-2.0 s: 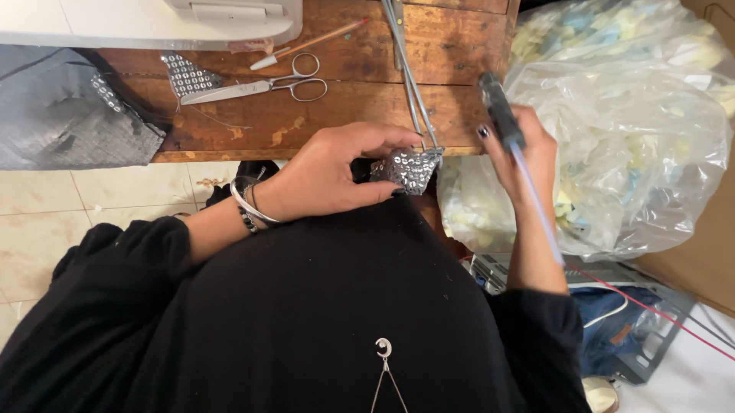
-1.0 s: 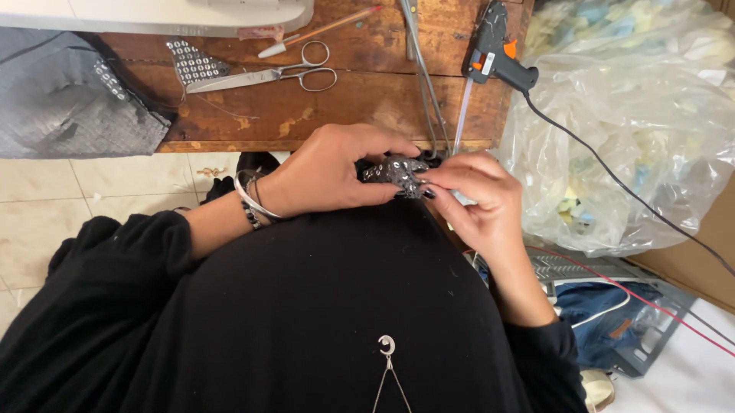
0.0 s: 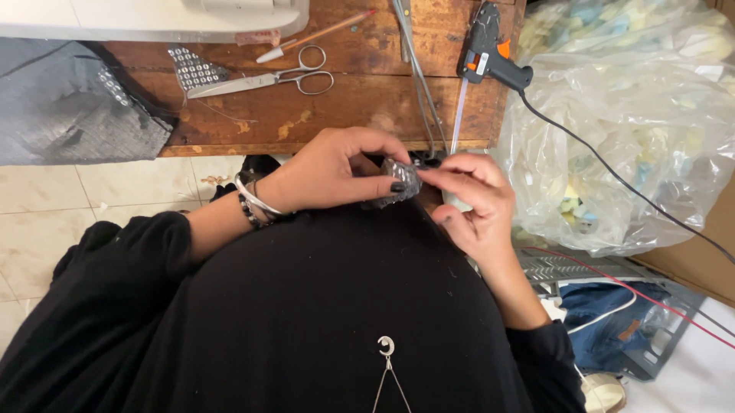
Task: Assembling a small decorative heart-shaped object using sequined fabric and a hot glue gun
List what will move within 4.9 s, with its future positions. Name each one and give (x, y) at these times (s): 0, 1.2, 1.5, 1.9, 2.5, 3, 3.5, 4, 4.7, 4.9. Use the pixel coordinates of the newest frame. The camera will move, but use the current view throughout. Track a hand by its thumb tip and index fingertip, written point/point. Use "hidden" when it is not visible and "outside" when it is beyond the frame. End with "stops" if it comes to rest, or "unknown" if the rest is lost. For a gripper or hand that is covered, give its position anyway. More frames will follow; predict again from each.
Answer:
silver sequined fabric heart: (399, 181) (360, 156) (363, 149) (345, 131) (344, 123) (347, 124) (349, 126) (389, 156) (412, 150) (393, 150)
left hand: (399, 185)/(408, 154) (368, 128)/(367, 102) (363, 131)/(366, 72) (342, 149)/(353, 116) (338, 141)/(347, 100) (349, 141)/(350, 110) (351, 146)/(351, 109) (379, 175)/(414, 101) (399, 157)/(404, 138) (374, 167)/(379, 145)
right hand: (434, 216)/(427, 172) (383, 146)/(410, 99) (370, 146)/(427, 100) (355, 136)/(385, 100) (427, 151)/(472, 140) (342, 173)/(356, 111) (389, 142)/(400, 140) (383, 179)/(415, 124) (432, 177)/(442, 121) (379, 184)/(406, 135)

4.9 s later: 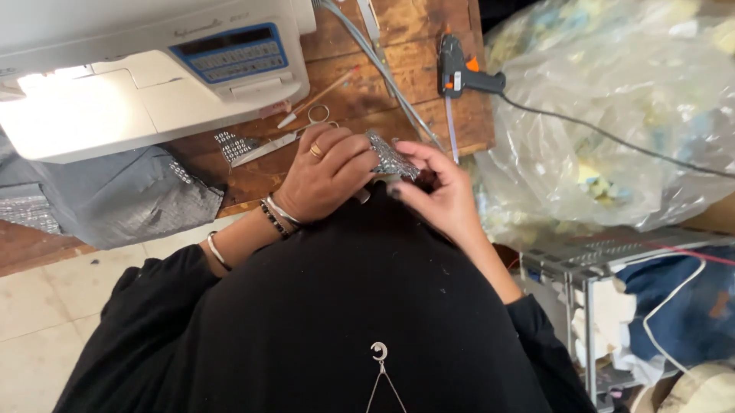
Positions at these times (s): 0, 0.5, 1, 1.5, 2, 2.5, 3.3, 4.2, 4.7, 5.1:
silver sequined fabric heart: (390, 159) (373, 158) (375, 156) (378, 154) (378, 158) (396, 155) (416, 128) (426, 134) (427, 137) (416, 135)
black and orange hot glue gun: (457, 71) (457, 71) (457, 71) (457, 71) (457, 71) (457, 71) (531, 188) (505, 190) (497, 191) (522, 190)
left hand: (378, 175)/(378, 157) (374, 165)/(371, 146) (381, 167)/(380, 154) (380, 168)/(378, 156) (391, 179)/(388, 155) (385, 169)/(391, 155) (414, 151)/(410, 136) (417, 160)/(416, 147) (421, 164)/(419, 148) (409, 160)/(409, 151)
right hand: (388, 191)/(399, 146) (391, 163)/(385, 157) (390, 164)/(386, 161) (399, 157)/(397, 151) (391, 170)/(396, 166) (478, 105)/(484, 53) (545, 201)/(519, 192) (502, 217)/(505, 177) (493, 215)/(488, 191) (509, 210)/(513, 183)

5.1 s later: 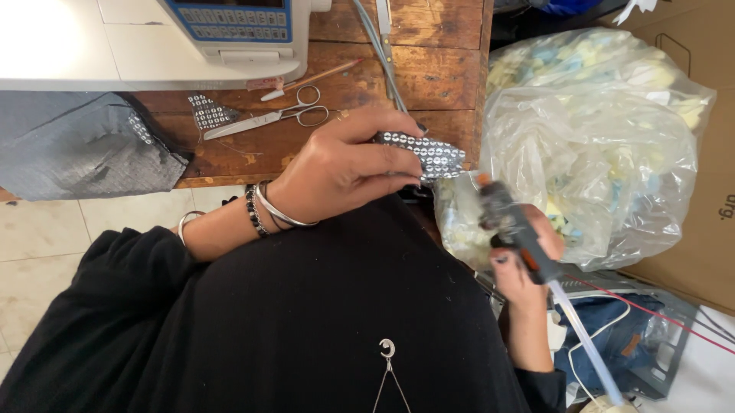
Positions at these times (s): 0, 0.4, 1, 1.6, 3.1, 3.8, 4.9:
silver sequined fabric heart: (427, 156) (403, 148) (391, 150) (397, 157) (390, 165) (395, 173) (446, 170)
black and orange hot glue gun: (513, 229) (456, 96) stops
left hand: (415, 180)/(417, 171) (396, 173)/(397, 165) (388, 166)/(391, 163) (388, 163)/(391, 163) (388, 183)/(384, 119) (390, 190)/(390, 130) (396, 244)/(406, 204)
right hand: (496, 246)/(501, 217) (475, 134)/(478, 91) (432, 193)/(425, 167) (427, 175)/(430, 167) (449, 152)/(455, 153) (479, 190)/(489, 156) (469, 177)/(477, 160)

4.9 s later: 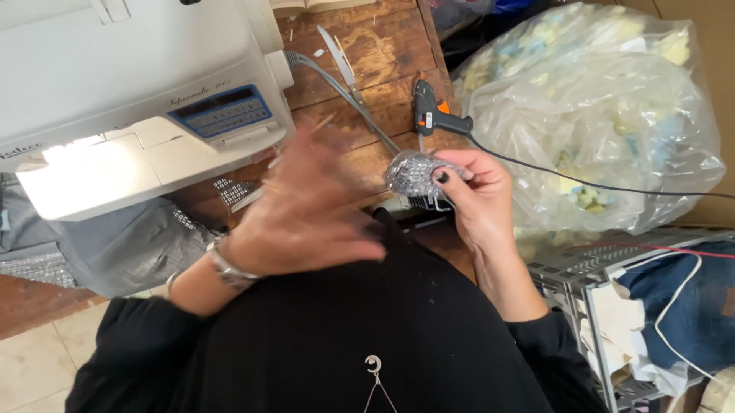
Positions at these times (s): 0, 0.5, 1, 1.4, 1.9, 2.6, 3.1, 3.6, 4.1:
silver sequined fabric heart: (417, 174) (395, 187) (381, 192) (376, 199) (377, 183) (348, 200) (354, 198) (362, 213) (365, 207)
left hand: (372, 242)/(357, 204) (382, 188)/(385, 167) (348, 174)/(364, 165) (328, 163)/(350, 161) (342, 196)/(305, 142) (352, 209)/(338, 166) (354, 228)/(335, 166) (359, 228)/(359, 191) (365, 226)/(359, 186)
right hand: (437, 174)/(440, 158) (404, 168)/(397, 168) (387, 205)/(389, 178) (381, 209)/(381, 186) (379, 194)/(382, 172) (363, 208)/(355, 179) (378, 198)/(376, 184) (393, 208)/(392, 202) (378, 194)/(374, 185)

